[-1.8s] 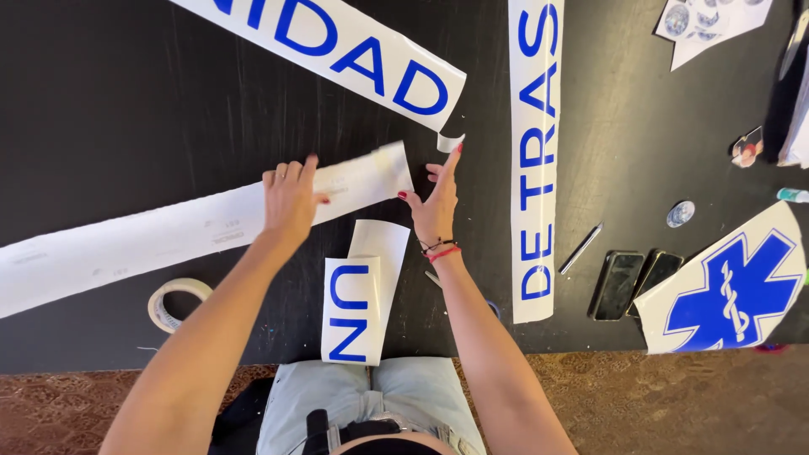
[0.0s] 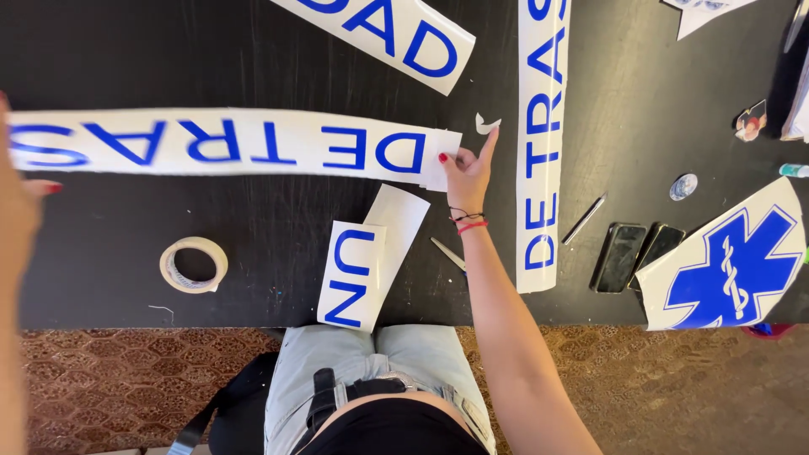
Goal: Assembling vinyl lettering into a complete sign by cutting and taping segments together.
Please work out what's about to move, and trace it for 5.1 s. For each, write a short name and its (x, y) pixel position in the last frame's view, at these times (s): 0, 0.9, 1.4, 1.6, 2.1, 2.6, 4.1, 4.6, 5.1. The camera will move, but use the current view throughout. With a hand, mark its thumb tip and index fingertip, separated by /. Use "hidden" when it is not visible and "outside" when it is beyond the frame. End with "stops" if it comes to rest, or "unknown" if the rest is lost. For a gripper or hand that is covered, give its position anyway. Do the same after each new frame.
long white strip lettered DE TRASLADO: (82, 142) (120, 114) (173, 126) (182, 135) (185, 170) (197, 173) (220, 176) stops
small piece of masking tape: (485, 124) (480, 122) (489, 156) (474, 158) (467, 162) (486, 143) (487, 192) (486, 196) (487, 205)
left hand: (59, 172)/outside (441, 138)/(433, 99) (470, 151)/(462, 148) (472, 168)/(464, 163) (470, 184)/(468, 170) (466, 173)/(457, 172) (477, 172)/(477, 171) (478, 182)/(478, 181) (476, 197)/(481, 192)
right hand: (445, 157)/(499, 130) (450, 152)/(487, 121) (493, 157)/(487, 163) (484, 155)/(477, 166) (480, 161)/(465, 172) (502, 155)/(496, 150) (475, 191)/(465, 180) (470, 189)/(466, 186) (465, 199)/(465, 191)

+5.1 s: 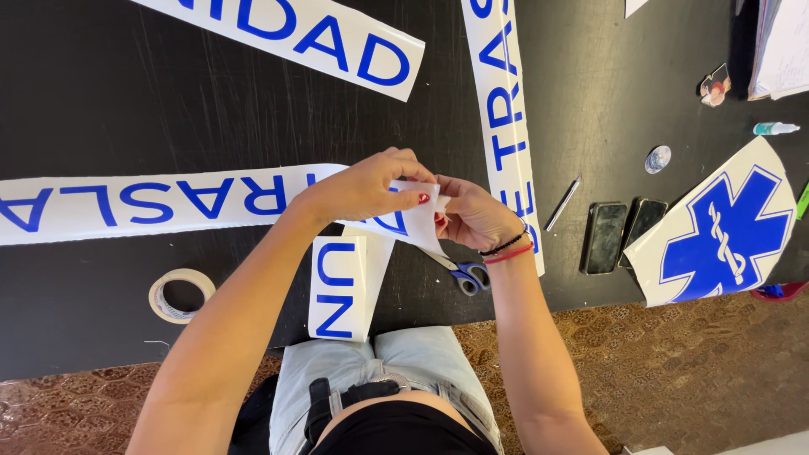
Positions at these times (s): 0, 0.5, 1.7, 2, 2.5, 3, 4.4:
long white strip lettered DE TRASLADO: (168, 203) (170, 204) (199, 222) (198, 220) (197, 218) (187, 208) (183, 207)
small piece of masking tape: (442, 202) (442, 205) (434, 206) (428, 205) (423, 181) (419, 193) (412, 197)
left hand: (424, 196)/(431, 191) (428, 201)/(436, 194) (437, 196)/(443, 197) (431, 188)/(432, 191) (426, 181)/(423, 158) (400, 141)/(391, 133) (397, 140)/(380, 133)
right hand: (420, 199)/(420, 192) (419, 203)/(418, 199) (427, 207)/(418, 190) (425, 193)/(414, 196) (425, 184)/(428, 187) (415, 198)/(410, 195) (413, 196)/(404, 201)

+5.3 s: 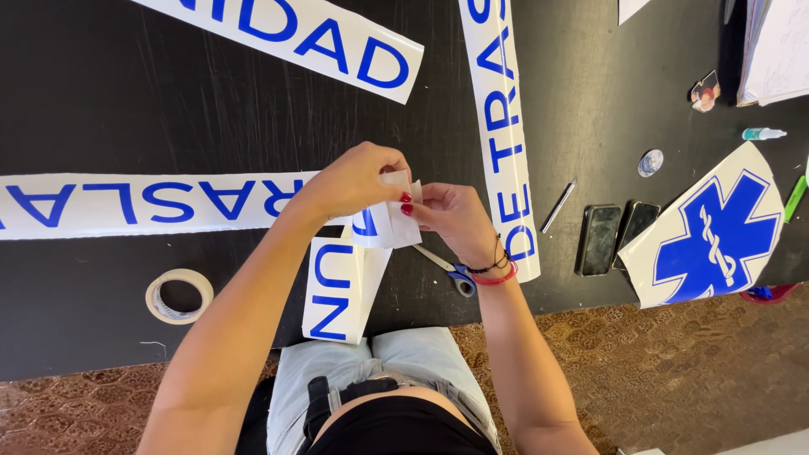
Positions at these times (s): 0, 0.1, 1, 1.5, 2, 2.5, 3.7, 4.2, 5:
long white strip lettered DE TRASLADO: (190, 203) (190, 204) (178, 184) (177, 184) (175, 183) (177, 187) (90, 176) (66, 176) (66, 176)
short white strip lettered UNIDAD: (344, 286) (344, 286) (344, 286) (344, 286) (344, 286) (344, 286) (344, 286) (330, 284) (557, 442)
small piece of masking tape: (415, 193) (411, 192) (414, 201) (413, 203) (416, 204) (415, 189) (419, 145) (407, 146) (407, 146)
left hand: (404, 198)/(407, 189) (396, 193)/(399, 182) (406, 213)/(413, 198) (404, 211)/(407, 193) (402, 206)/(403, 189) (407, 194)/(413, 162) (164, 193)/(150, 146) (234, 218)/(238, 204) (374, 253)/(372, 249)
right hand: (398, 205)/(400, 200) (401, 205)/(401, 194) (410, 195)/(412, 203) (407, 201)/(406, 207) (410, 198)/(406, 203) (399, 199)/(402, 197) (420, 148)/(427, 170) (331, 326)/(351, 324) (654, 268)/(623, 226)

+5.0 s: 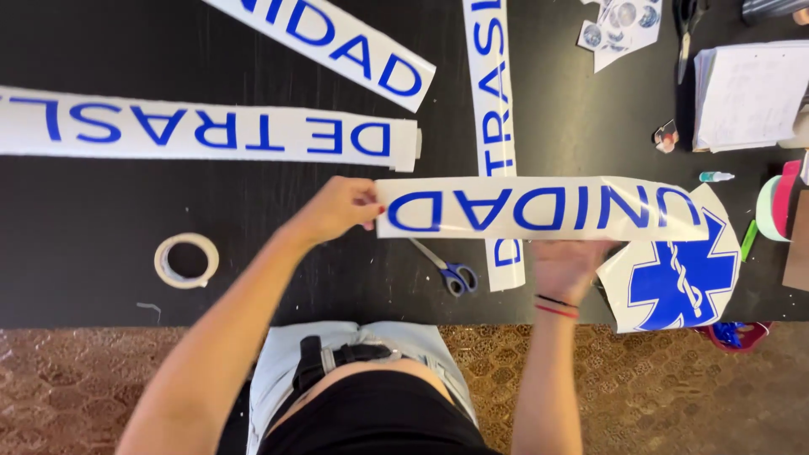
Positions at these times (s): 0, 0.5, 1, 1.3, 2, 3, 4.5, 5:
long white strip lettered DE TRASLADO: (120, 126) (124, 127) (98, 126) (106, 121) (118, 115) stops
short white strip lettered UNIDAD: (537, 209) (498, 155) (475, 170) (475, 171) (479, 167) (478, 168) (481, 169) (477, 176)
left hand: (384, 213)/(382, 210) (354, 188)/(356, 162) (336, 193)/(337, 170) (367, 195)/(375, 174) (373, 202)/(380, 178) (374, 202)/(380, 178) (375, 201)/(380, 175) (367, 199)/(374, 173)
right hand: (617, 226)/(593, 196) (473, 162)/(471, 161) (444, 180)/(445, 179) (443, 180)/(447, 181) (437, 186)/(438, 207) (436, 183)/(436, 205) (436, 181)/(438, 204) (431, 189)/(429, 210)

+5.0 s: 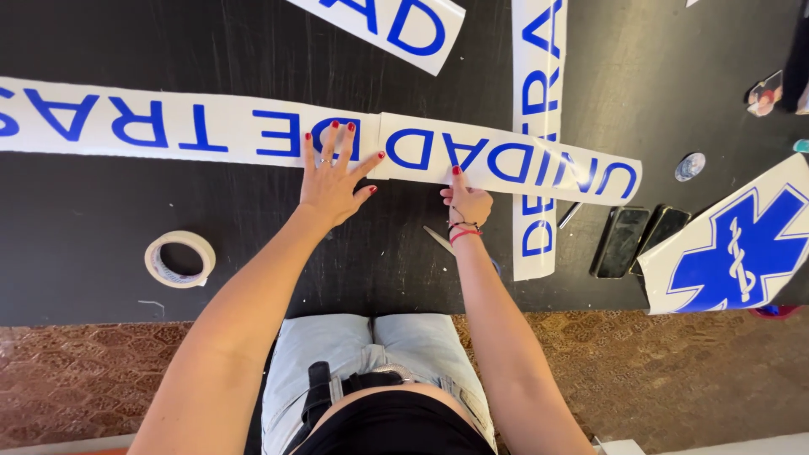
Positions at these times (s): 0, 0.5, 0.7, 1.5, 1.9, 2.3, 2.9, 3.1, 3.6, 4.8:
right hand: (453, 168)/(448, 190) (451, 165)/(448, 189) (451, 165)/(448, 189) (453, 164)/(449, 189) (453, 163)/(450, 188) (454, 164)/(449, 188) (441, 171)/(447, 197) (408, 160)/(409, 129) (405, 165)/(395, 138) (404, 169)/(389, 144)

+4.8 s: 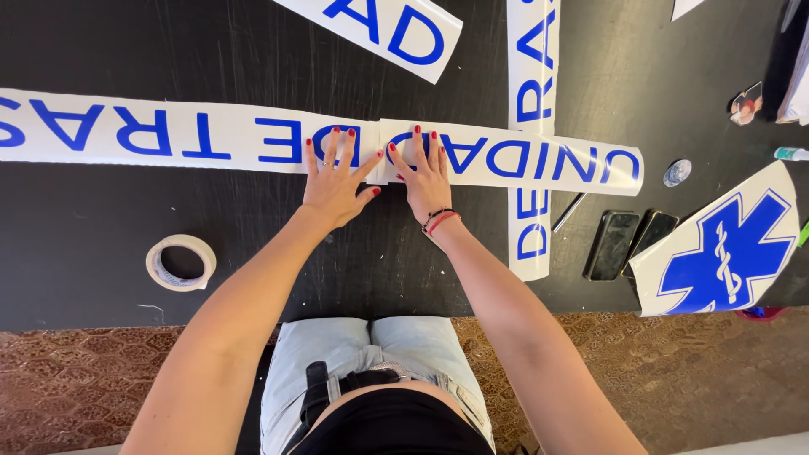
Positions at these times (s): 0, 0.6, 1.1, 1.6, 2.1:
left hand: (380, 189)/(381, 155) (376, 168)/(388, 132) (373, 171)/(387, 131) (306, 174)/(308, 153) (277, 283)/(274, 296)
right hand: (402, 172)/(387, 147) (402, 173)/(390, 146) (403, 175)/(394, 148) (443, 182)/(442, 176) (430, 285)/(436, 303)

